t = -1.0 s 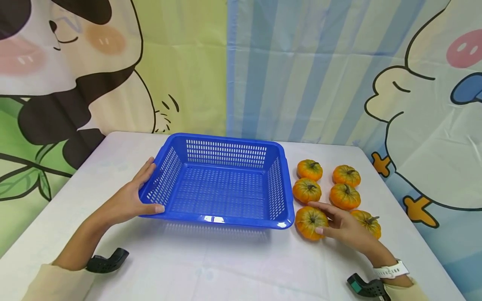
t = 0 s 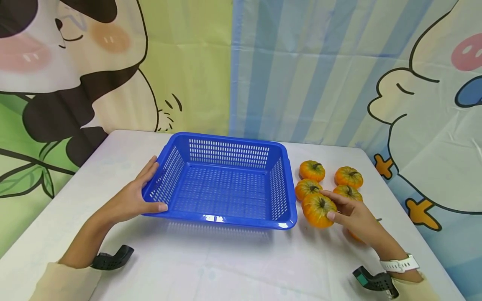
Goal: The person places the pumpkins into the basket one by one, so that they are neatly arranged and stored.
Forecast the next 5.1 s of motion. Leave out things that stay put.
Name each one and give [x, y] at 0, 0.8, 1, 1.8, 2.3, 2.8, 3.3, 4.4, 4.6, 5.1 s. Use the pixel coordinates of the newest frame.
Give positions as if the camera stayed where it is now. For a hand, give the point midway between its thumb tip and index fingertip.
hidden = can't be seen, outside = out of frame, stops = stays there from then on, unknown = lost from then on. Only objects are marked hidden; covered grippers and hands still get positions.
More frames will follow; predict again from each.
small orange pumpkin: [319, 210] [302, 190] [295, 182] [270, 164] [256, 153] [243, 145] [228, 142] [201, 155] [205, 161] [215, 168]
right hand: [321, 203] [304, 181] [297, 174] [271, 156] [257, 144] [245, 137] [227, 134] [198, 148] [200, 155] [208, 162]

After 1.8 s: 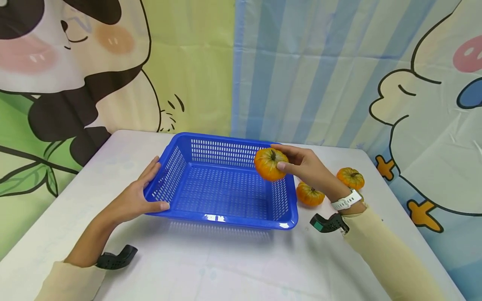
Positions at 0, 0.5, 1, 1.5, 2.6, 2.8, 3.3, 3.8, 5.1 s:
small orange pumpkin: [271, 164] [257, 153] [245, 145] [230, 142] [203, 155] [207, 161] [216, 168] [211, 171] [197, 171]
right hand: [272, 156] [259, 144] [247, 137] [229, 134] [199, 148] [202, 155] [209, 162] [209, 163] [200, 161]

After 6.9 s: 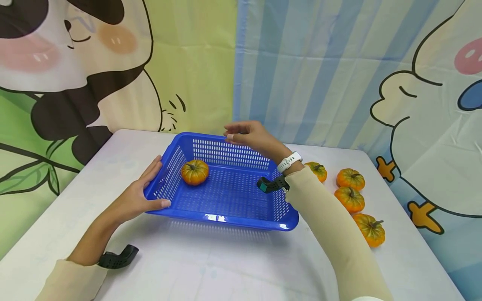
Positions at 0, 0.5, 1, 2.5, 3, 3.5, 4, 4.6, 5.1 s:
right hand: [225, 133] [236, 134] [245, 140] [299, 160] [314, 170] [327, 174] [328, 176] [324, 181] [322, 182]

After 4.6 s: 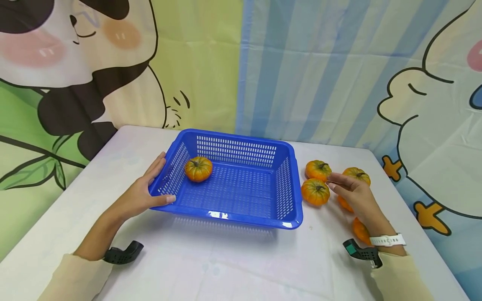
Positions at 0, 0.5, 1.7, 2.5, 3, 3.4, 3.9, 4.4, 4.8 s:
small orange pumpkin: [316, 192] [316, 192] [310, 193] [314, 183] [317, 176] [317, 171] [311, 163] [303, 156] [294, 151]
right hand: [329, 179] [326, 180] [316, 188] [325, 179] [328, 171] [328, 166] [322, 158] [313, 151] [305, 146]

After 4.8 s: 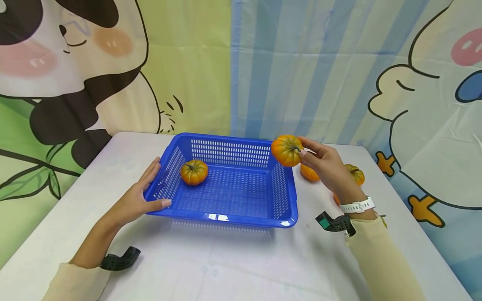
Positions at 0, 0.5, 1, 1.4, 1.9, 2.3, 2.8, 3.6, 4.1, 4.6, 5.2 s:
small orange pumpkin: [287, 150] [274, 151] [262, 149] [253, 148] [241, 147] [233, 149] [226, 156] [226, 165] [229, 171] [228, 171] [223, 171]
right hand: [297, 145] [282, 144] [268, 142] [258, 141] [246, 139] [237, 141] [228, 148] [227, 158] [229, 163] [227, 164] [225, 165]

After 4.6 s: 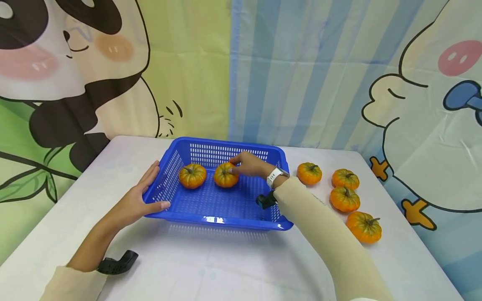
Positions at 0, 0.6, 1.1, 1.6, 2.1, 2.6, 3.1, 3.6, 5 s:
right hand: [226, 168] [223, 169] [223, 165] [227, 153] [241, 142] [246, 133] [259, 131] [278, 135] [321, 151]

